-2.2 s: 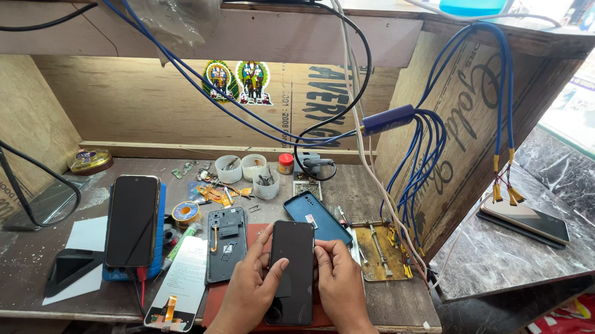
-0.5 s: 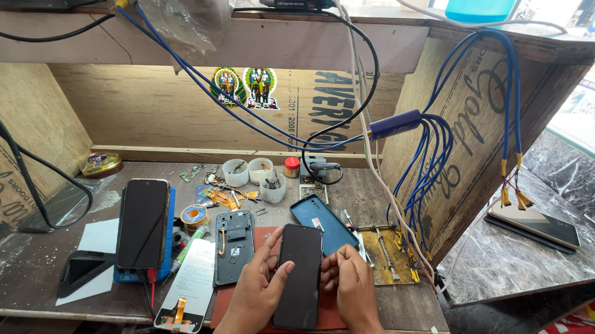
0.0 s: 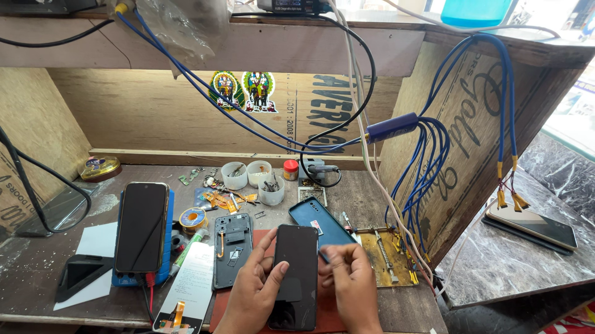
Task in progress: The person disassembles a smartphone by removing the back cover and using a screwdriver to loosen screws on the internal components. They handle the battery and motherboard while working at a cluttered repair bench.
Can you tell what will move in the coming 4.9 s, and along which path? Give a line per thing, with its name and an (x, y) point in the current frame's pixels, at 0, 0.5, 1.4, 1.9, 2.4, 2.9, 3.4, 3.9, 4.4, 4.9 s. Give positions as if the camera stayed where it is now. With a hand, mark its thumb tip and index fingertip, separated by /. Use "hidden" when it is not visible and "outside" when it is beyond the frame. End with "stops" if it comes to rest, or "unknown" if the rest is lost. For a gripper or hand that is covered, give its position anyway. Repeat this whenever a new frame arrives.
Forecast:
left hand: (286, 264)/(276, 231) (294, 271)/(278, 231) (296, 274)/(286, 255) (296, 283)/(289, 272) (294, 282)/(289, 271) (294, 283)/(289, 269) (297, 283)/(290, 269) (291, 282)/(284, 258) (293, 283)/(287, 264) (297, 284)/(290, 260)
right hand: (333, 249)/(329, 257) (317, 257)/(319, 236) (308, 270)/(316, 244) (311, 281)/(316, 257) (314, 281)/(318, 258) (313, 279)/(318, 261) (309, 282)/(316, 263) (306, 281)/(314, 256) (304, 285)/(309, 258) (304, 285)/(310, 252)

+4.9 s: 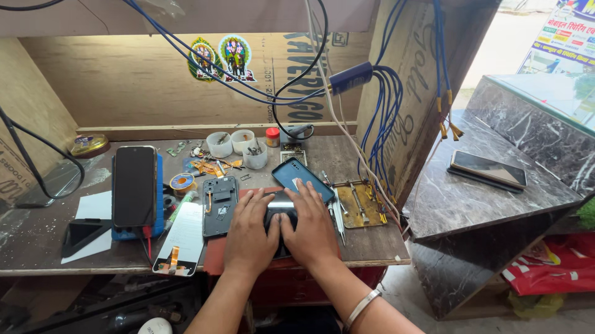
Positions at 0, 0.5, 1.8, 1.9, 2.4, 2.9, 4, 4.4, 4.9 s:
left hand: (277, 216)/(270, 198) (274, 215)/(267, 191) (263, 214)/(257, 194) (264, 214)/(257, 194) (260, 213)/(253, 194) (260, 218)/(258, 204) (261, 221)/(262, 213) stops
right hand: (283, 216)/(287, 189) (307, 205)/(317, 183) (283, 208)/(288, 180) (285, 209)/(293, 182) (291, 208)/(296, 184) (287, 215)/(288, 206) (290, 217)/(291, 210) stops

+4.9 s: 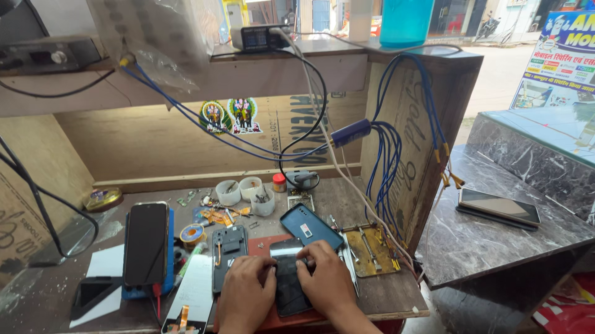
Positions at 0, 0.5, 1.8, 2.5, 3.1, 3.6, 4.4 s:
black smartphone: (289, 276) (289, 270) (289, 254) (289, 256) (290, 257) (290, 266) (307, 265)
left hand: (272, 271)/(272, 263) (268, 270)/(272, 255) (262, 251)/(264, 229) (263, 259)/(261, 233) (263, 258)/(263, 235) (256, 258)/(260, 245) (268, 273)/(270, 245)
right hand: (298, 264)/(301, 259) (290, 274)/(302, 241) (282, 285)/(300, 225) (280, 288)/(299, 228) (280, 289)/(296, 227) (285, 280)/(293, 236) (306, 278)/(292, 234)

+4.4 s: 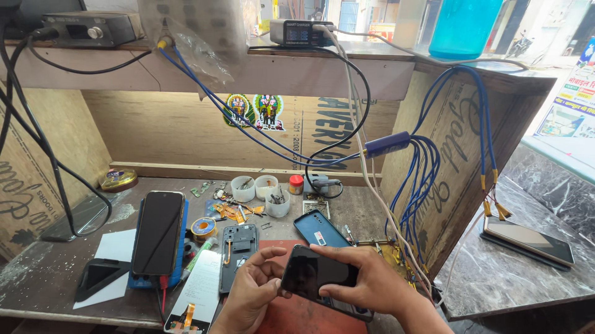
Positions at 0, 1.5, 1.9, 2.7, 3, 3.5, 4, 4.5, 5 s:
black smartphone: (324, 281) (318, 269) (327, 272) (313, 266) (302, 278) (298, 280) (316, 264) (319, 274) (325, 275)
left hand: (281, 283)/(284, 254) (269, 271)/(273, 268) (290, 289)/(288, 270) (292, 286)/(299, 255) (283, 277)/(271, 224) (260, 260)/(264, 253) (272, 265)/(269, 249) (282, 273)/(287, 255) (282, 274)/(284, 268)
right hand: (324, 297)/(312, 246) (329, 243)/(343, 226) (321, 251)/(330, 218) (304, 260)/(315, 242) (288, 271)/(307, 244) (286, 298)/(296, 248) (327, 267)/(332, 221) (339, 245)/(345, 242) (339, 240)/(346, 236)

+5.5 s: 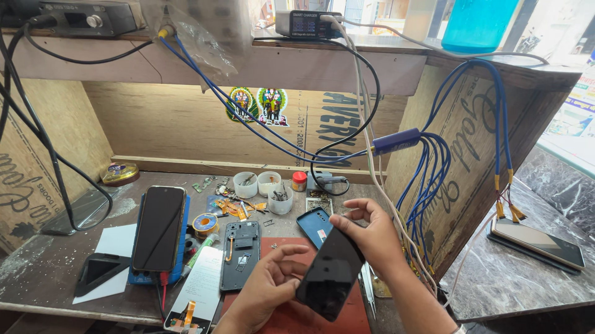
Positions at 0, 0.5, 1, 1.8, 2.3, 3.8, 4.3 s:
black smartphone: (332, 272) (322, 258) (302, 273) (303, 278) (313, 282) (306, 256) (309, 256)
left hand: (299, 284)/(307, 249) (299, 285)/(291, 229) (280, 268)/(277, 229) (263, 253)/(271, 243) (273, 257)/(261, 246) (314, 277)/(290, 229) (321, 276)/(296, 229)
right hand: (335, 218)/(344, 204) (317, 256)/(328, 231) (305, 269)/(308, 246) (302, 274)/(307, 252) (307, 294)/(312, 257) (327, 308)/(333, 251) (325, 307)/(331, 258)

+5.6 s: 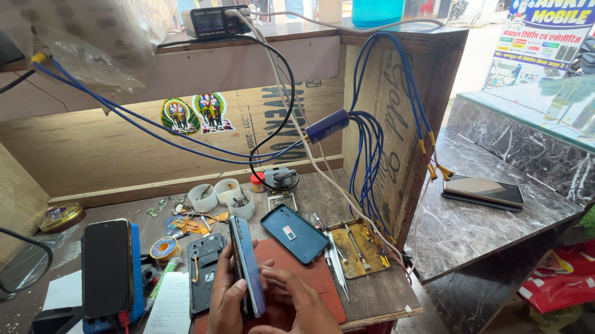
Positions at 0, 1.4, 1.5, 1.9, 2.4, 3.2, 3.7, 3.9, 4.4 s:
phone back cover with grey inside: (253, 265) (271, 253) (274, 252) (288, 253) (321, 271) (323, 270) (317, 265) (315, 263) (309, 258)
left hand: (241, 282)/(237, 239) (237, 276)/(233, 241) (237, 276)/(233, 241) (235, 277)/(229, 240) (241, 273)/(235, 237) (249, 271)/(236, 237) unknown
right hand: (255, 329)/(266, 270) (282, 296)/(287, 255) (284, 294)/(294, 247) (295, 290)/(312, 246) (348, 309)/(339, 279) (358, 296)/(352, 277) unknown

